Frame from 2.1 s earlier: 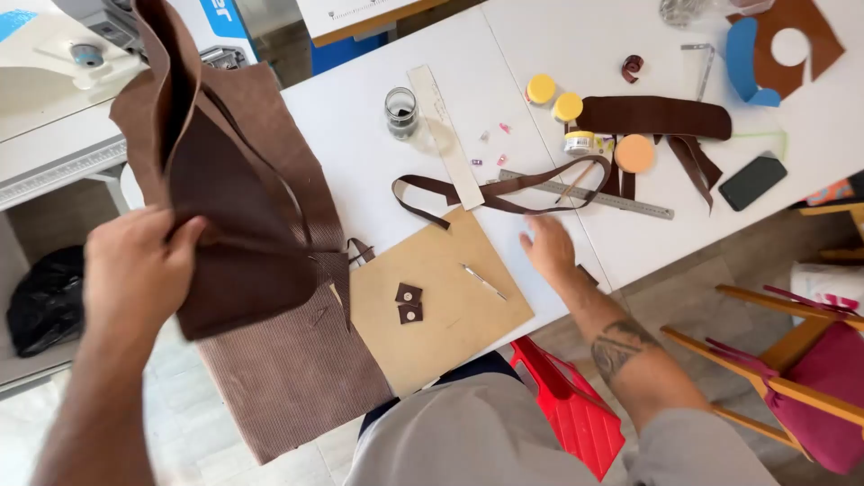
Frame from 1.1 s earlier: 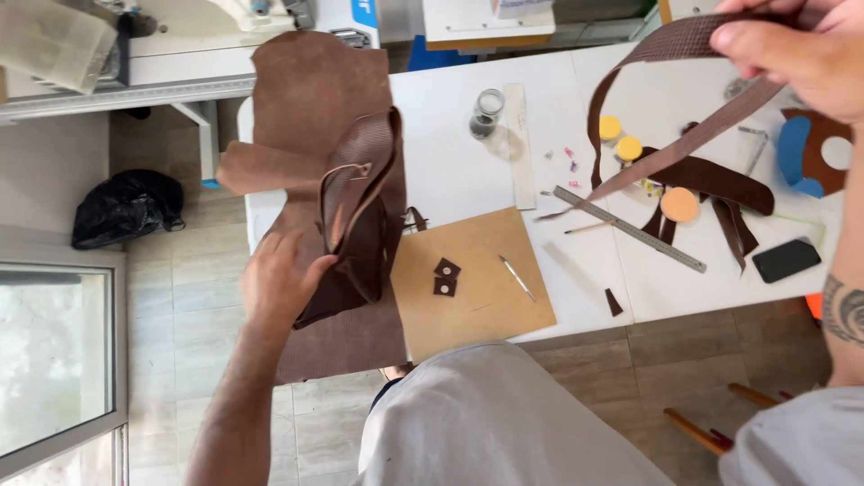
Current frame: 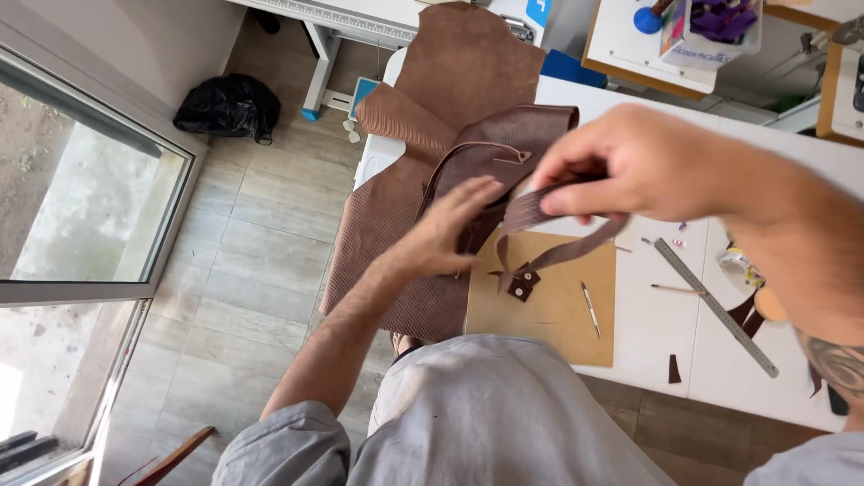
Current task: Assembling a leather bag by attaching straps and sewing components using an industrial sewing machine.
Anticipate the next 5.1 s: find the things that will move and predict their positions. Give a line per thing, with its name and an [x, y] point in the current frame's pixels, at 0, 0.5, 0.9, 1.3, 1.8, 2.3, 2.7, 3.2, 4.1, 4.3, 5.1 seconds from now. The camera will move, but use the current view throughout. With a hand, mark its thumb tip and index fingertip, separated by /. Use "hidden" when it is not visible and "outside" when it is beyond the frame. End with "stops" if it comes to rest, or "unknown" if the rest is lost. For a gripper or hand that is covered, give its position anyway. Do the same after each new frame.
brown leather tote bag: [493, 169] [493, 169] [493, 169] [493, 169] [493, 169] [493, 169] [493, 169] [493, 169] [493, 169] [430, 180] [444, 172]
long brown leather strap: [540, 209] [597, 163] [558, 146] [574, 167] [538, 149] [455, 114] [444, 138] [445, 143] [552, 185] [518, 204] [502, 207]
left hand: [476, 264]/[500, 184] [469, 229]/[461, 232] [401, 199]/[406, 208] [390, 183]/[375, 215] [330, 168]/[368, 199] [312, 243]/[343, 262] [379, 265]/[389, 271] [429, 249]/[396, 226] [457, 244]/[421, 225] [462, 238]/[426, 222] [445, 245]/[432, 239]
right hand: [548, 205]/[533, 207] [652, 155]/[633, 133] [693, 118]/[684, 109] [738, 146]/[725, 125] [681, 12]/[667, 17] [565, 41]/[574, 56] [566, 81]/[569, 94] [570, 132]/[564, 125] [552, 177]/[549, 164] [520, 197]/[515, 183] [495, 222]/[499, 201]

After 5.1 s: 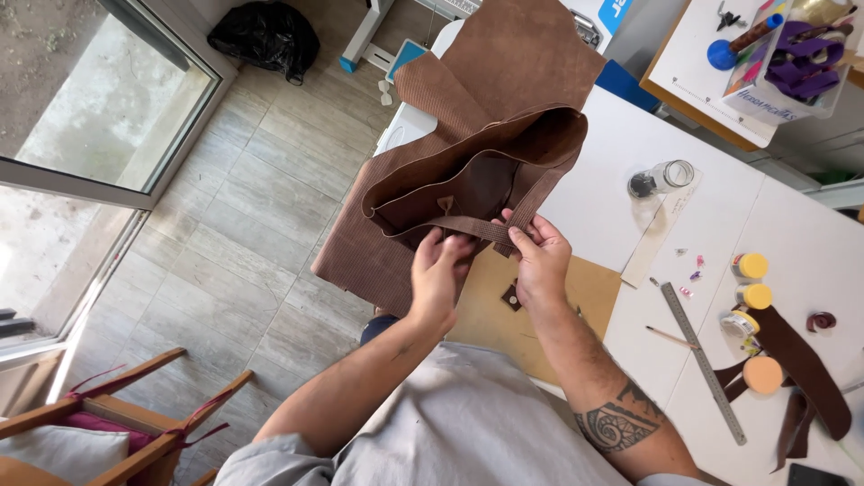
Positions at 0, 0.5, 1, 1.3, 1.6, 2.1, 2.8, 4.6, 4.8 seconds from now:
brown leather tote bag: [473, 178] [480, 173] [478, 177] [489, 167] [497, 175] [514, 184] [502, 170] [492, 191] [492, 191]
long brown leather strap: [520, 216] [511, 215] [494, 227] [510, 219] [513, 240] [523, 234] [517, 213] [587, 239] [550, 257]
left hand: [452, 240]/[440, 230] [414, 135]/[411, 124] [429, 171]/[438, 174] [429, 166]/[445, 159] [472, 192]/[469, 178] [476, 203]/[473, 184] [439, 143]/[438, 138] outside/[423, 7] [404, 16]/[405, 12]
right hand: [509, 229]/[519, 209] [515, 216]/[530, 205] [503, 219]/[510, 211] [516, 214]/[526, 205] [519, 218]/[529, 208] [518, 215]/[523, 208] [529, 210]/[536, 200] unknown

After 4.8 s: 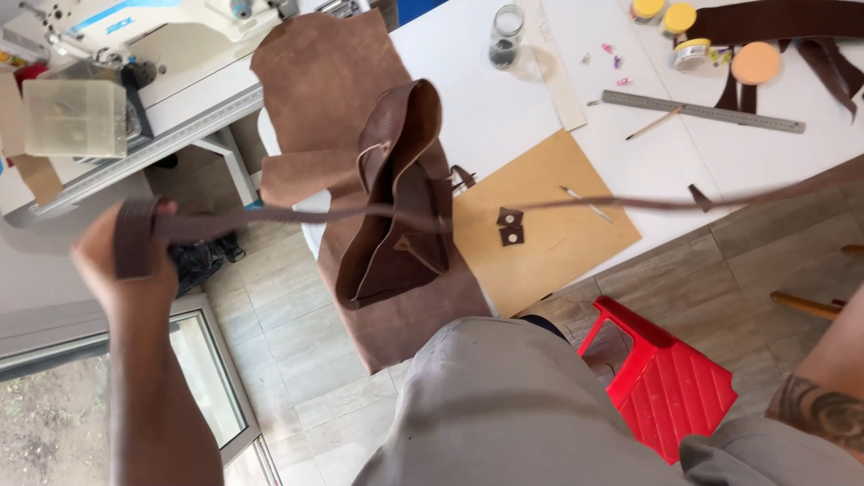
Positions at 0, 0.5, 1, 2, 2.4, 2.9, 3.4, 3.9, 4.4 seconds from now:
brown leather tote bag: [398, 200] [398, 200] [398, 200] [398, 200] [398, 200] [398, 200] [421, 244] outside outside
long brown leather strap: [466, 213] [530, 297] [508, 280] [343, 313] [169, 343] [244, 215] [340, 198] outside outside
square leather tab with snap: [510, 217] [510, 217] [510, 217] [498, 235] [507, 245] [447, 215] [515, 290] outside outside
square leather tab with snap: [512, 235] [512, 235] [512, 235] [499, 244] [503, 260] hidden hidden hidden hidden
left hand: [168, 214]/[162, 214] [529, 312]/[531, 278] [499, 313]/[502, 283] [309, 363]/[293, 332] [2, 409]/outside [335, 173]/[316, 173] [354, 213]/[356, 177] outside outside

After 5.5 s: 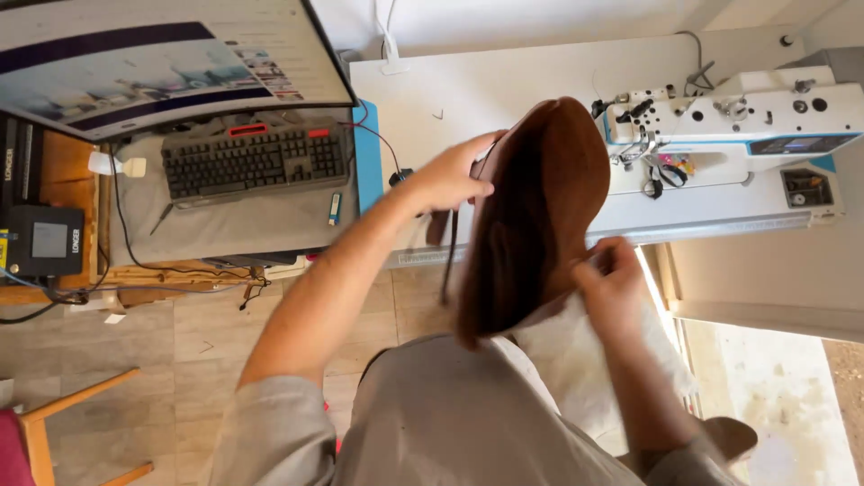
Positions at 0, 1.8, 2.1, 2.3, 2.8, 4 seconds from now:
brown leather tote bag: [533, 216] hidden [487, 203] [496, 206] [505, 201] [493, 191]
long brown leather strap: [443, 236] hidden hidden [493, 234] [457, 246] [326, 225]
square leather tab with snap: [602, 261] hidden hidden hidden [503, 105] [525, 285]

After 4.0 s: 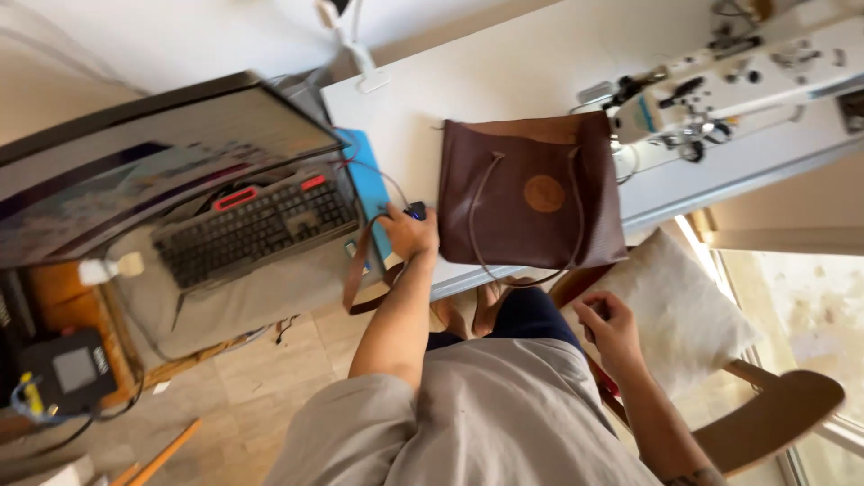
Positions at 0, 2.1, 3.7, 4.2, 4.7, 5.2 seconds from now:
long brown leather strap: [362, 277] [265, 293] hidden hidden [510, 80] [492, 93]
square leather tab with snap: [599, 309] [644, 211] [654, 183] [644, 193] [656, 204] [649, 200]
square leather tab with snap: hidden hidden [639, 181] [628, 203] [638, 213] [632, 210]
black computer mouse: [413, 213] [324, 287] stops
left hand: [427, 211]/[388, 204] [274, 280]/[262, 269] unknown
right hand: [575, 305]/[580, 303] [623, 218]/[634, 212] [667, 176]/[640, 169] [636, 201]/[628, 190] [646, 209]/[636, 201] [642, 207]/[628, 196]

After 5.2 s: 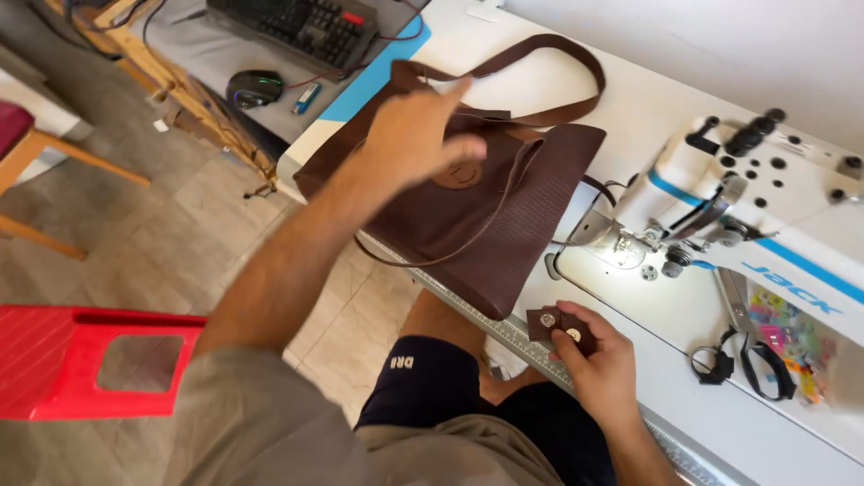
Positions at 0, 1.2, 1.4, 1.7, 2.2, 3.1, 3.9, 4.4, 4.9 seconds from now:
brown leather tote bag: [466, 203] [466, 203] [466, 203] [466, 203] [466, 203] [466, 203] [415, 158] [424, 164] [433, 164]
long brown leather strap: [547, 61] [547, 61] [547, 61] [536, 64] [540, 70] [550, 83] stops
square leather tab with snap: [574, 333] [581, 309] [577, 316] [597, 303] [568, 285] [554, 225] [509, 217] [572, 307] [629, 286]
square leather tab with snap: [544, 323] [558, 296] [550, 300] [567, 302] [546, 286] [554, 280] stops
left hand: [489, 150]/[469, 75] [510, 311]/[497, 255] [524, 287]/[513, 245] [459, 125]/[466, 108] unknown
right hand: [557, 331]/[557, 304] [570, 319]/[581, 286] [566, 327]/[576, 286] [581, 312]/[590, 279] [561, 291]/[572, 260] [538, 227]/[545, 225] [491, 227]/[495, 218] [560, 307]/[568, 307] [605, 294]/[633, 274]

